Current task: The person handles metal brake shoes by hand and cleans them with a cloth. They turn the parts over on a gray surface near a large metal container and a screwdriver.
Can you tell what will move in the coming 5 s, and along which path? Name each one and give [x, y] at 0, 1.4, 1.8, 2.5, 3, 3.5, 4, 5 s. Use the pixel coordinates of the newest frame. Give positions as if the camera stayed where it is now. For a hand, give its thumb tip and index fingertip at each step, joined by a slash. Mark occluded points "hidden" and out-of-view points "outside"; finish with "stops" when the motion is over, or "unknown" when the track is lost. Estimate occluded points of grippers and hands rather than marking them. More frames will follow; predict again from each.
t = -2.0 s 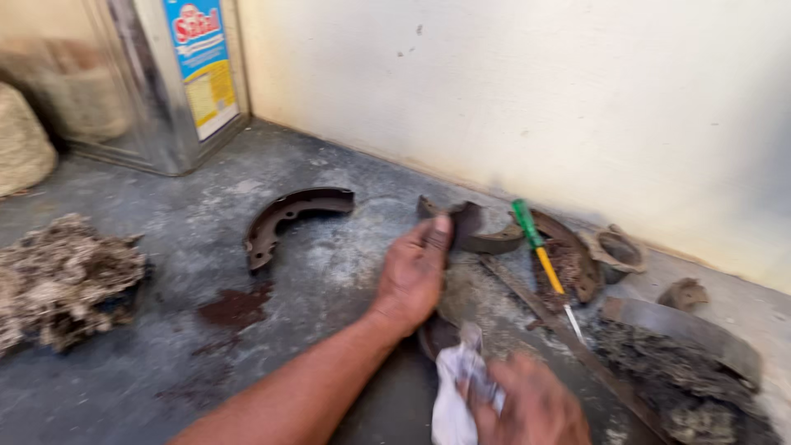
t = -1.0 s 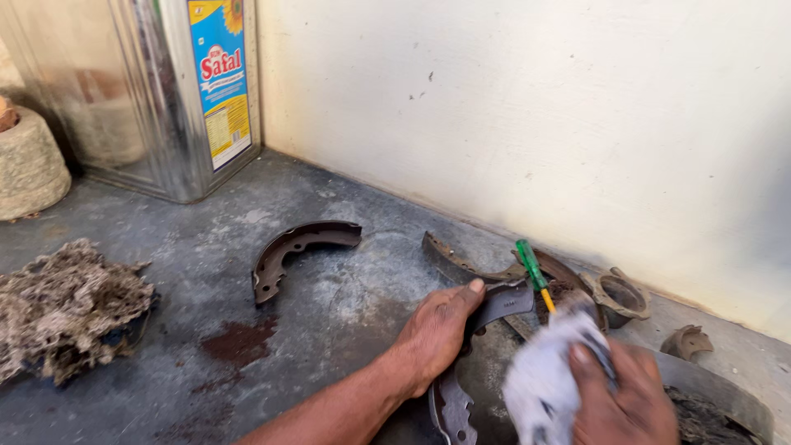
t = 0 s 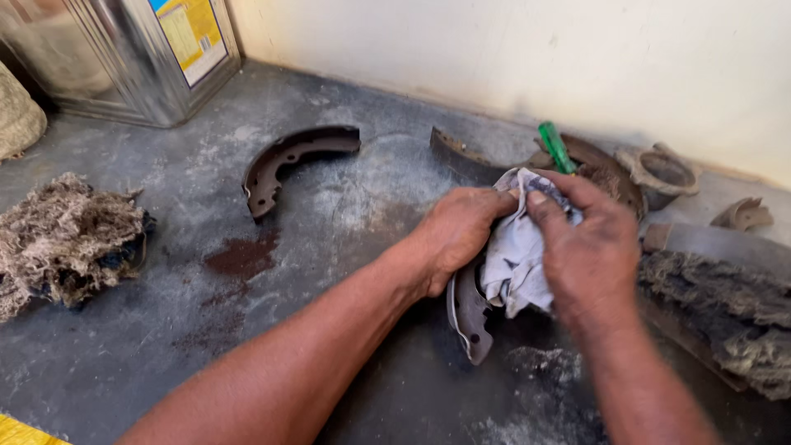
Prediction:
dark curved metal brake shoe: [467, 278] [497, 212] [507, 231] [497, 244] [468, 226] [521, 199] [449, 239] [445, 274]
stained white cloth: [517, 247] [542, 297] [514, 291] [548, 274] [494, 222] [542, 313] [546, 284] [485, 209]
left hand: [511, 197]/[524, 224] [495, 249]/[493, 222] [496, 268]/[487, 243] [459, 270]/[454, 245] [454, 262]/[456, 242] [413, 103]/[418, 120] [421, 132]/[451, 154] [461, 168]/[468, 183]
right hand: [536, 197]/[537, 180] [575, 224]/[562, 213] [576, 208]/[565, 209] [546, 238]/[548, 232] [513, 228]/[500, 197] [538, 227]/[525, 226] [562, 222]/[538, 222] [470, 211]/[474, 181]

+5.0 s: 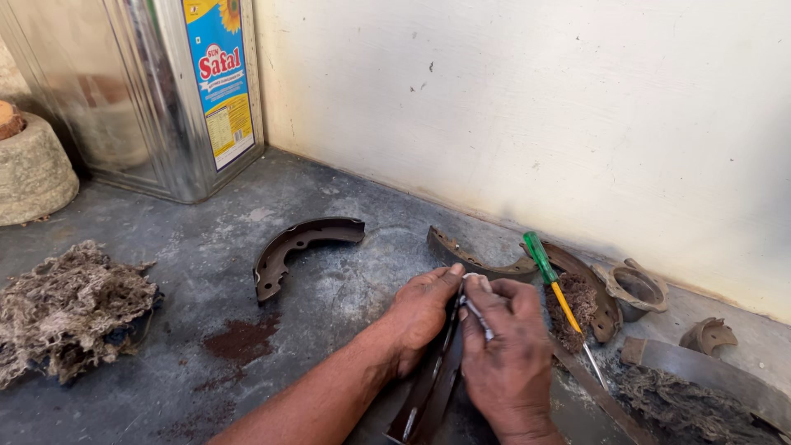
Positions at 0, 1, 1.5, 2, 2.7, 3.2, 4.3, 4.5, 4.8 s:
dark curved metal brake shoe: [436, 368] [434, 359] [432, 363] [433, 348] [429, 353] [419, 348] [413, 342] [418, 358] [421, 355]
stained white cloth: [477, 311] [460, 306] [452, 337] [450, 366] [536, 400] [489, 422] [443, 429] [445, 412] [435, 426]
left hand: [456, 269]/[461, 280] [438, 255]/[460, 275] [432, 256]/[454, 275] [435, 245]/[453, 265] [457, 258]/[441, 254] [459, 265]/[443, 248] [422, 229]/[438, 251] [446, 253]/[458, 272] [456, 253]/[463, 279]
right hand: [463, 312]/[467, 284] [457, 319]/[462, 289] [456, 347]/[451, 323] [450, 378]/[451, 361] [529, 346]/[513, 325] [458, 386]/[450, 373] [431, 410]/[432, 401] [434, 365]/[447, 351] [428, 386]/[440, 379]

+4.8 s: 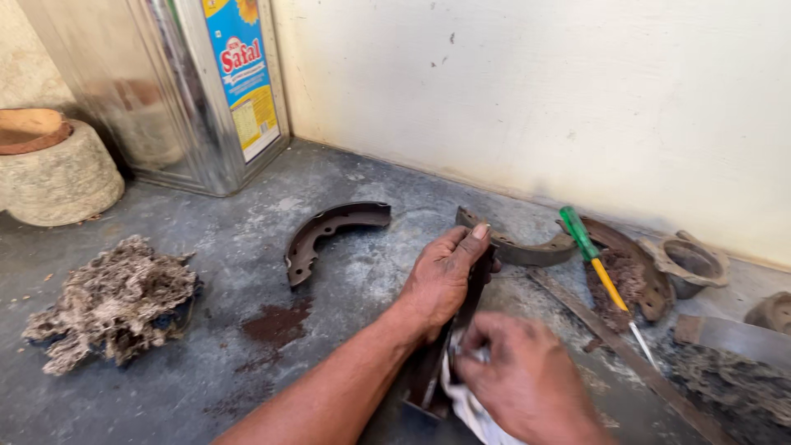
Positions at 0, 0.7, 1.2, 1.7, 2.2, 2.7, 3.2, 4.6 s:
dark curved metal brake shoe: [452, 331] [454, 350] [457, 355] [468, 348] [499, 339] [469, 322] [483, 309] [483, 348]
stained white cloth: [470, 402] [502, 371] [509, 354] [525, 369] [595, 355] [482, 332] [470, 369] [590, 374]
left hand: [484, 227]/[493, 254] [501, 255]/[503, 273] [497, 252]/[503, 276] [421, 243]/[451, 270] [464, 322]/[447, 295] [446, 319]/[442, 277] [440, 319]/[430, 272] [427, 258]/[417, 291]
right hand: [461, 363]/[473, 356] [499, 301]/[514, 301] [507, 289]/[530, 253] [537, 298]/[541, 286] [636, 287]/[640, 281] [493, 327]/[483, 294] [486, 334]/[458, 306] [640, 324]/[632, 297]

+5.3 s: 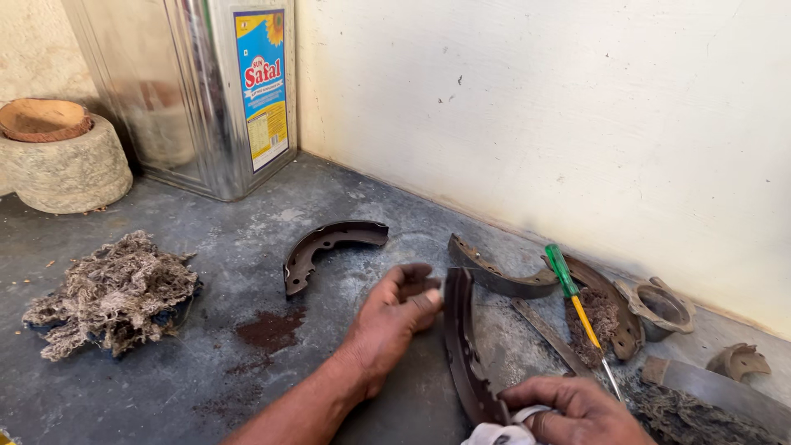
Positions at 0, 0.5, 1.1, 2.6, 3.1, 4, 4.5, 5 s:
dark curved metal brake shoe: [466, 352] [475, 330] [482, 324] [471, 317] [474, 322] [444, 331] [453, 335] [448, 338]
stained white cloth: [504, 433] [618, 405] [548, 362] [477, 349] [519, 351] [457, 376] [461, 385] [483, 375]
left hand: [436, 293]/[428, 273] [489, 380]/[462, 326] [480, 377]/[463, 367] [441, 315]/[447, 334] [450, 322]/[452, 329] [429, 308]/[447, 320] [434, 315]/[445, 329] [410, 295]/[432, 312]
right hand: [529, 421]/[502, 401] [670, 378]/[655, 359] [548, 341]/[556, 334] [490, 368]/[467, 356] [553, 325]/[568, 299] [458, 331]/[468, 328] [470, 343]/[477, 330] [502, 330]/[502, 318]

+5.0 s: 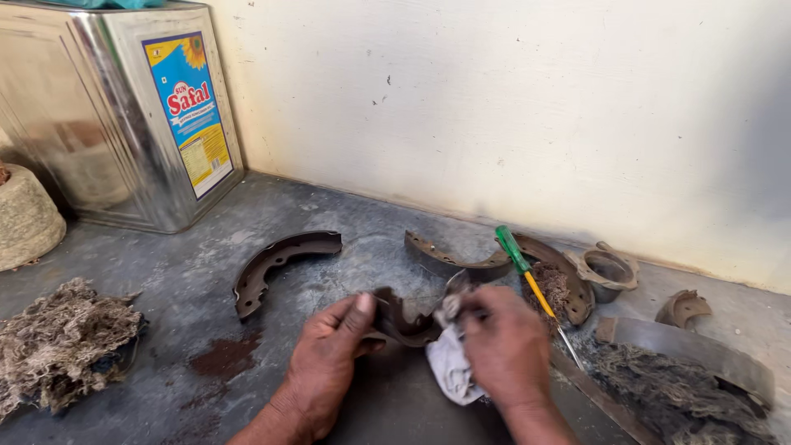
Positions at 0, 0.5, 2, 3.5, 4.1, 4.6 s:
dark curved metal brake shoe: [410, 330] [389, 312] [405, 320] [421, 325] [424, 334] [434, 335]
stained white cloth: [452, 361] [467, 304] [441, 309] [517, 317] [461, 324] [479, 325]
left hand: [366, 293]/[394, 307] [346, 268]/[376, 279] [385, 282]/[368, 299] [387, 285]/[370, 303] [411, 300]/[388, 300] [417, 310]/[394, 308]
right hand: [466, 314]/[464, 303] [421, 333]/[410, 320] [450, 321]/[434, 307] [579, 276]/[580, 253] [451, 313]/[448, 301] [493, 295]/[493, 282]

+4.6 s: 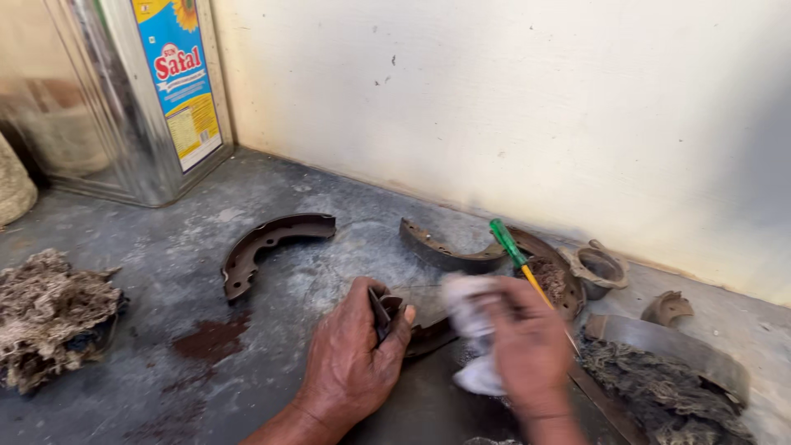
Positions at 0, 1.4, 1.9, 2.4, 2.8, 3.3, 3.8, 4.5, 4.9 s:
dark curved metal brake shoe: [429, 337] [433, 341] [436, 336] [443, 337] [431, 336] [433, 335] [458, 304] [438, 321] [437, 314]
stained white cloth: [472, 328] [463, 314] [478, 307] [467, 306] [453, 331] [446, 331] [422, 360] [482, 346] [434, 363]
left hand: [412, 311]/[388, 308] [417, 310]/[394, 310] [414, 314]/[395, 305] [432, 324]/[408, 311] [435, 360]/[416, 341] [430, 369]/[413, 341] [428, 365]/[418, 336] [425, 338]/[409, 317] [410, 310]/[401, 306]
right hand: [488, 298]/[488, 284] [477, 296]/[476, 291] [492, 293]/[490, 290] [480, 294]/[481, 296] [463, 297]/[457, 287] [459, 289]/[455, 288] [415, 327]/[415, 318] [477, 298]/[483, 287] [448, 339]/[418, 318]

